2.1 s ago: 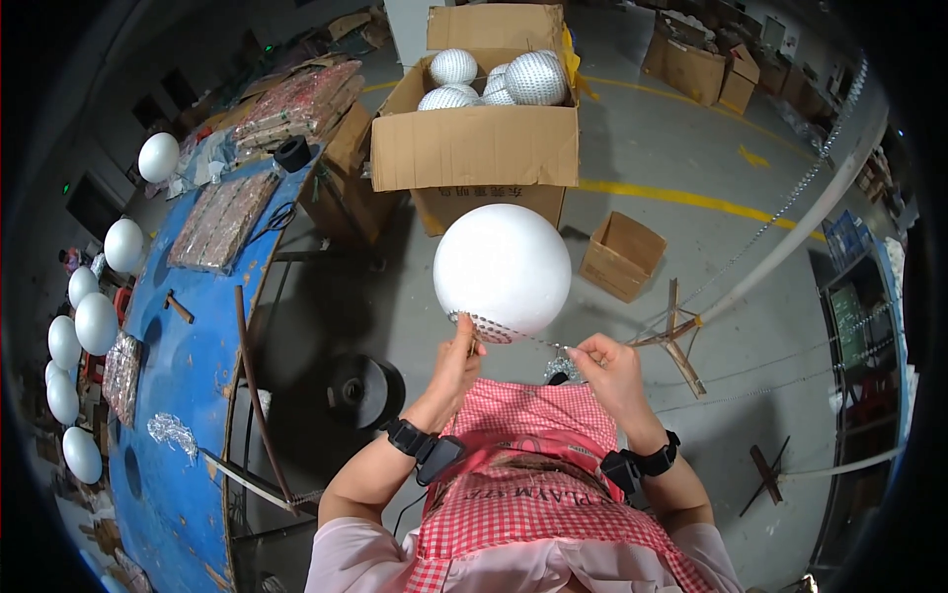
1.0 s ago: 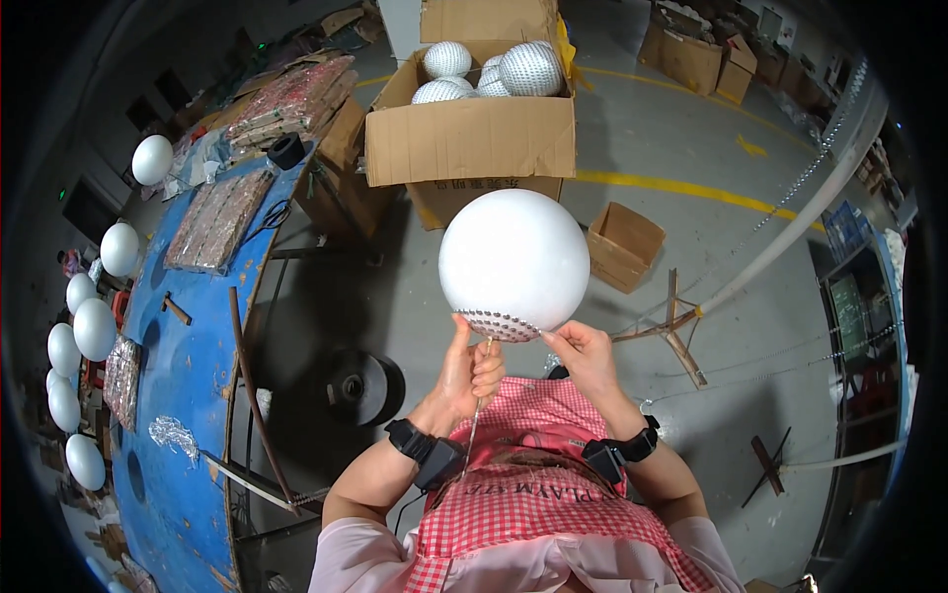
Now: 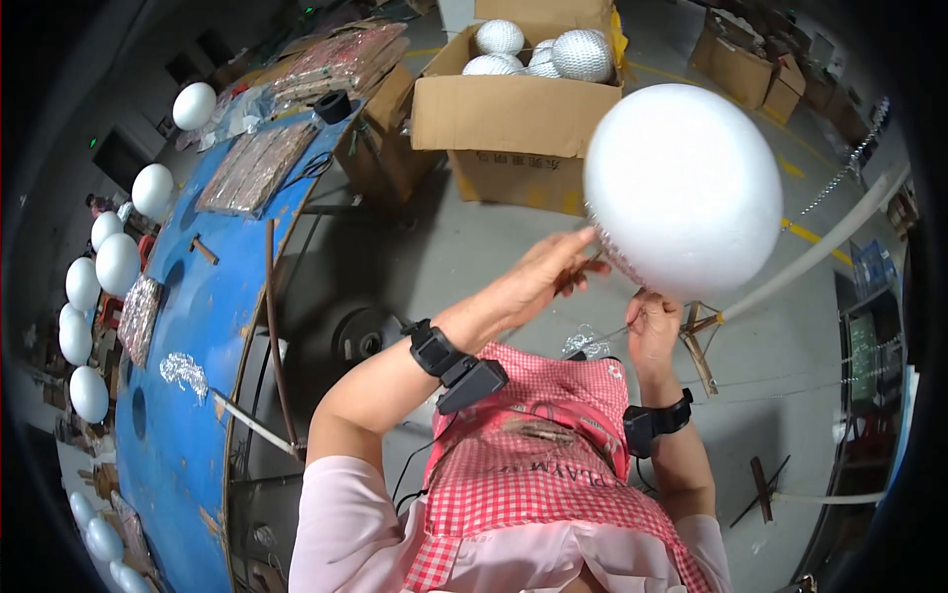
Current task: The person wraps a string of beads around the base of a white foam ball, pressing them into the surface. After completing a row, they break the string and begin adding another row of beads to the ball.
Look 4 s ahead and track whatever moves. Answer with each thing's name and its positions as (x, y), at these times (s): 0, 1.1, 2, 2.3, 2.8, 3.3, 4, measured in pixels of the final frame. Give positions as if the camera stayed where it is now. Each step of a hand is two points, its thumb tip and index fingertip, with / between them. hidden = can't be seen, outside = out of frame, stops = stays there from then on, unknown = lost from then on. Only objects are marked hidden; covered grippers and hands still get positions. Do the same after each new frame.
white foam ball on a metal rod: (683, 190) (483, 7) (328, 17) (299, 73) (268, 100) (291, 109) (290, 122)
silver bead string: (640, 291) (514, 108) (363, 80) (317, 124) (312, 166) (312, 167) (297, 177)
left hand: (584, 229)/(602, 246) (367, 146)/(372, 121) (281, 179)/(282, 157) (275, 205)/(265, 198) (276, 161)/(251, 157) (279, 157)/(268, 170) (276, 178)/(266, 187)
right hand: (647, 288)/(639, 302) (516, 86)/(505, 98) (365, 70)/(369, 85) (319, 121)/(319, 127) (313, 163)/(320, 174) (328, 186)/(335, 190) (299, 179)/(305, 191)

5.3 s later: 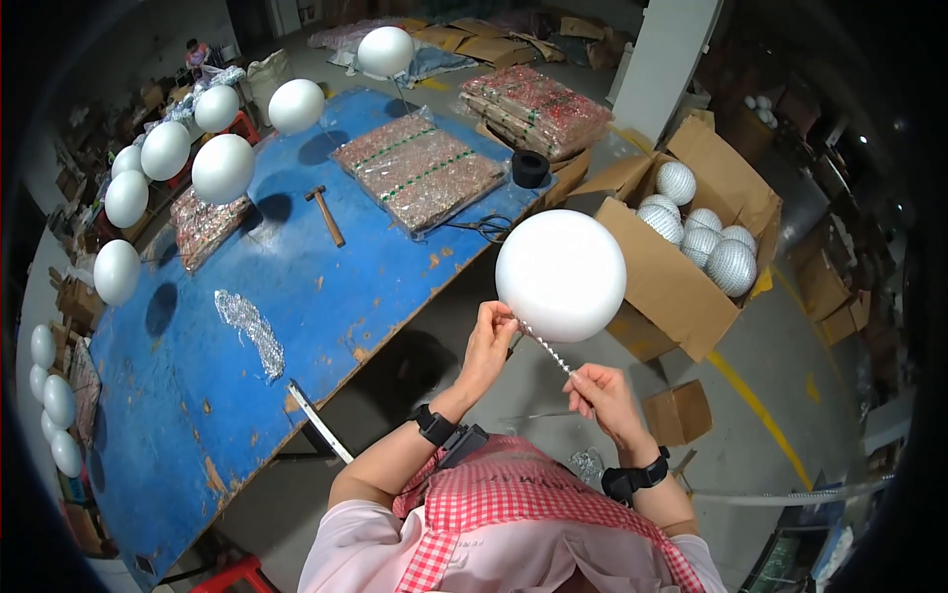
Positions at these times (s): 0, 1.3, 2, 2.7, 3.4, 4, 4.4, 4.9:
silver bead string: (551, 351) (545, 334) (547, 333) (572, 340) (562, 338) (587, 351) (585, 374) (580, 350)
left hand: (513, 323)/(509, 313) (503, 307)/(497, 300) (499, 303)/(499, 302) (517, 313)/(517, 304) (505, 302)/(506, 304) (509, 303)/(503, 301) (525, 311)/(505, 300) (521, 308)/(507, 302)
right hand: (575, 376)/(568, 391) (564, 346)/(559, 360) (568, 346)/(570, 355) (599, 358)/(601, 369) (583, 352)/(584, 364) (614, 358)/(614, 365) (598, 392)/(603, 401) (601, 365)/(601, 379)

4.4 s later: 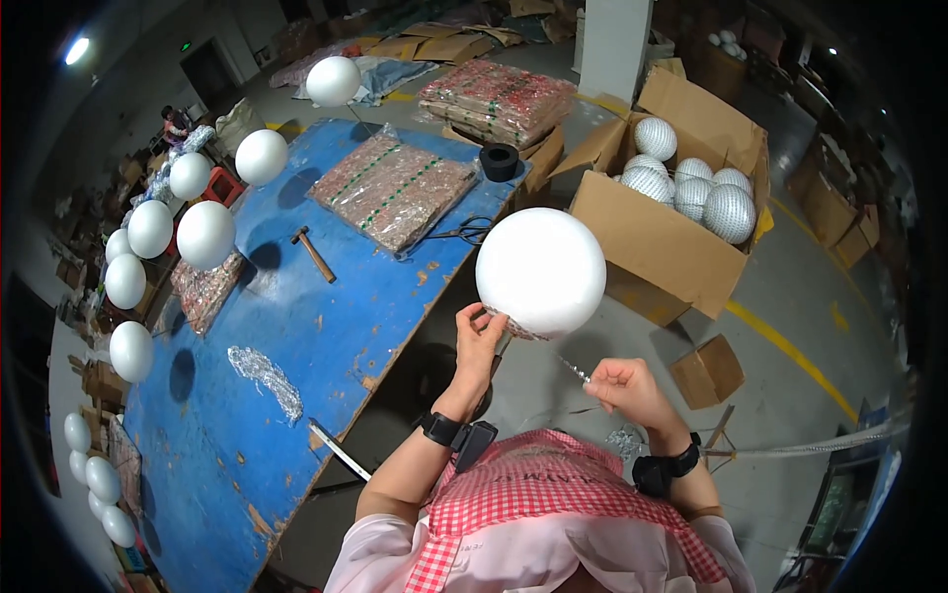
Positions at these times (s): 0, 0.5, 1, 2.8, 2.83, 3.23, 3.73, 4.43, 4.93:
silver bead string: (575, 369) (569, 343) (572, 352) (571, 352) (573, 351) (578, 353) (568, 380) (569, 347) (569, 343)
left hand: (503, 315)/(485, 306) (499, 313)/(488, 308) (501, 312)/(492, 311) (504, 314)/(495, 300) (508, 316)/(496, 300) (499, 312)/(488, 302) (503, 314)/(493, 299) (497, 310)/(498, 299) (484, 305)/(487, 301)
right hand: (587, 388)/(595, 396) (593, 355)/(596, 369) (597, 365)/(598, 377) (600, 366)/(595, 381) (600, 365)/(596, 380) (602, 363)/(602, 373) (592, 418)/(594, 418) (594, 362)/(592, 378) (596, 357)/(594, 368)

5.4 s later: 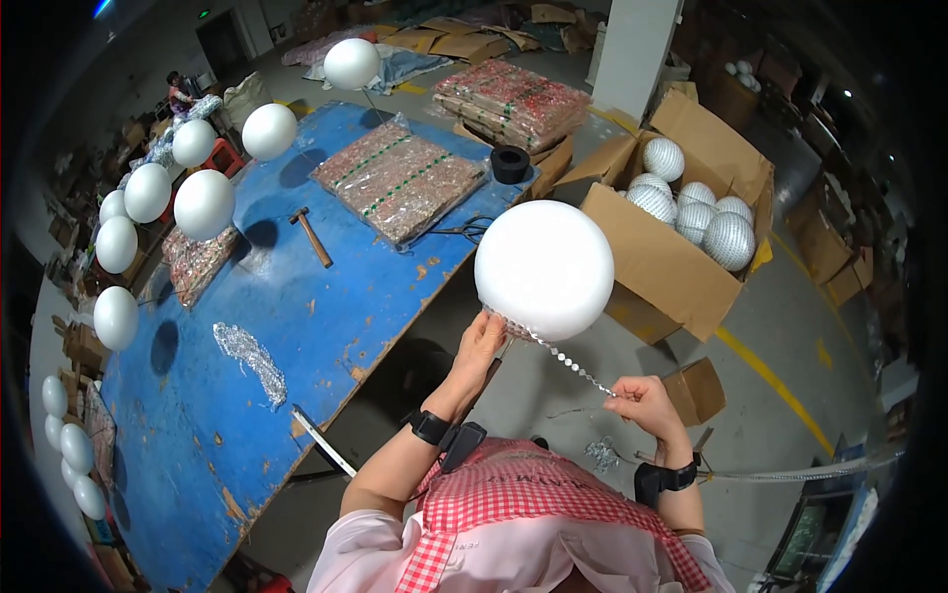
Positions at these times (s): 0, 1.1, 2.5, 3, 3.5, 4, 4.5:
silver bead string: (573, 366) (581, 341) (586, 338) (583, 341) (573, 356) (573, 334) (571, 345)
left hand: (495, 314)/(505, 307) (488, 305)/(488, 305) (488, 304)/(485, 304) (512, 310)/(499, 307) (518, 310)/(493, 294) (507, 304)/(491, 296) (524, 315)/(495, 299)
right hand: (609, 400)/(611, 405) (606, 353)/(607, 365) (613, 347)/(611, 359) (601, 350)/(601, 362) (595, 377)/(595, 390) (598, 345)/(597, 360) (591, 358)/(593, 373)

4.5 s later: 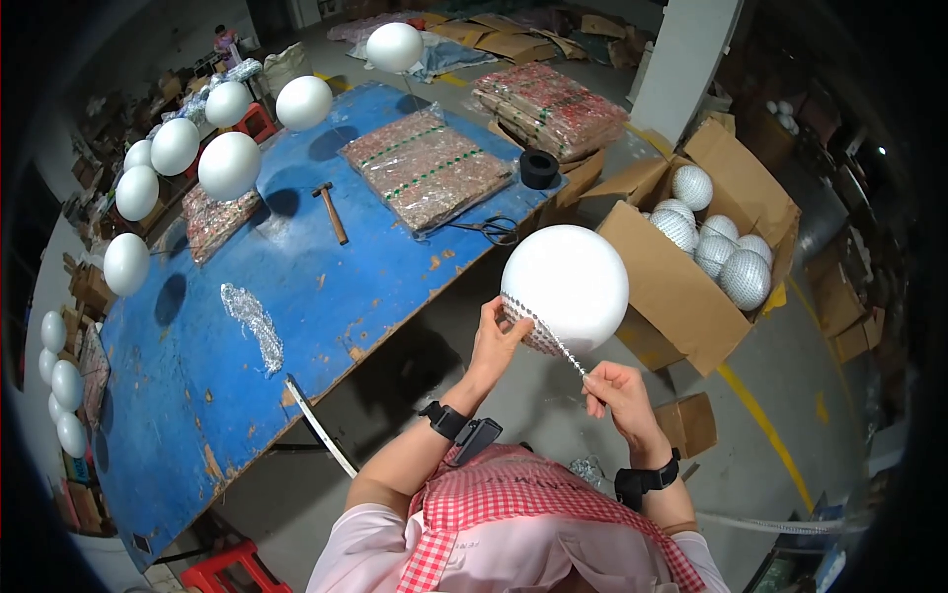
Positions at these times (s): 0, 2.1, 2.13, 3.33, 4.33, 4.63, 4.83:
silver bead string: (570, 359) (576, 366) (576, 366) (587, 379) (583, 368) stops
left hand: (529, 321)/(503, 300) (535, 320)/(506, 299) (533, 319)/(505, 299) (505, 301)/(500, 294) (519, 311)/(498, 295) (504, 303)/(495, 293) (520, 313)/(499, 290)
right hand: (588, 375)/(588, 391) (594, 388)/(594, 403) (594, 387)/(594, 402) (603, 399)/(600, 416) (600, 393)/(600, 410) (607, 380)/(602, 396) (606, 384)/(602, 395)

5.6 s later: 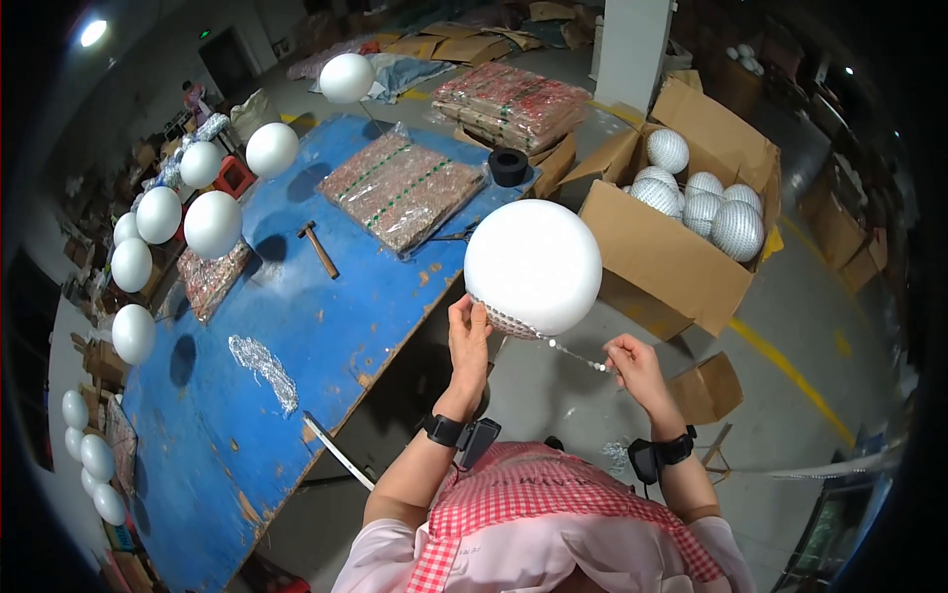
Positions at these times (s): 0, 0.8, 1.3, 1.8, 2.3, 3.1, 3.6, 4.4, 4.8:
silver bead string: (579, 357) (545, 339) (567, 341) (562, 348) (567, 354) (570, 331) (579, 336) (570, 339) (579, 356)
left hand: (479, 304)/(475, 296) (493, 311)/(478, 291) (499, 317)/(465, 295) (494, 313)/(462, 298) (499, 318)/(466, 297) (488, 303)/(461, 295) (499, 304)/(475, 294) (493, 300)/(465, 290) (501, 301)/(468, 290)
right hand: (611, 350)/(606, 358) (563, 359)/(563, 362) (590, 354)/(586, 362) (584, 356)/(584, 368) (589, 371)/(592, 369) (599, 341)/(602, 358) (595, 330)/(597, 336) (594, 337)/(595, 339) (590, 378)/(599, 388)

